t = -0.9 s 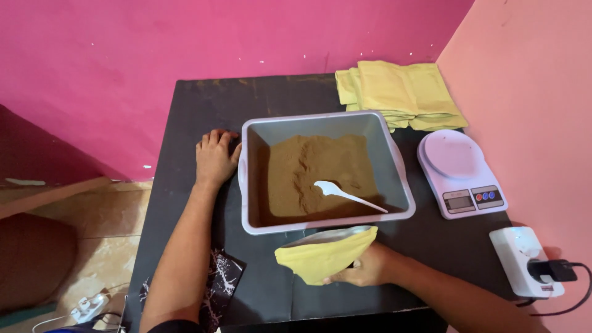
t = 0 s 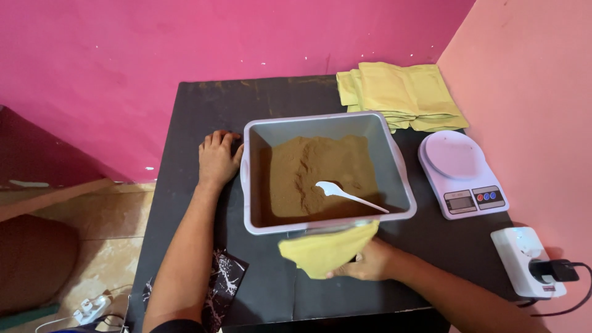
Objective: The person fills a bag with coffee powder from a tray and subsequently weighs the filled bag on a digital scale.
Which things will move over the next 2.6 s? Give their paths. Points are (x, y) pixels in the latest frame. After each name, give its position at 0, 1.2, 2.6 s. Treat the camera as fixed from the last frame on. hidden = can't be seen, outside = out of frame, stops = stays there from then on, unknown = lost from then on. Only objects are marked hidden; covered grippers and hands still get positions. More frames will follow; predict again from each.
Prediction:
yellow pouch bag: (327, 251) (327, 254) (355, 249)

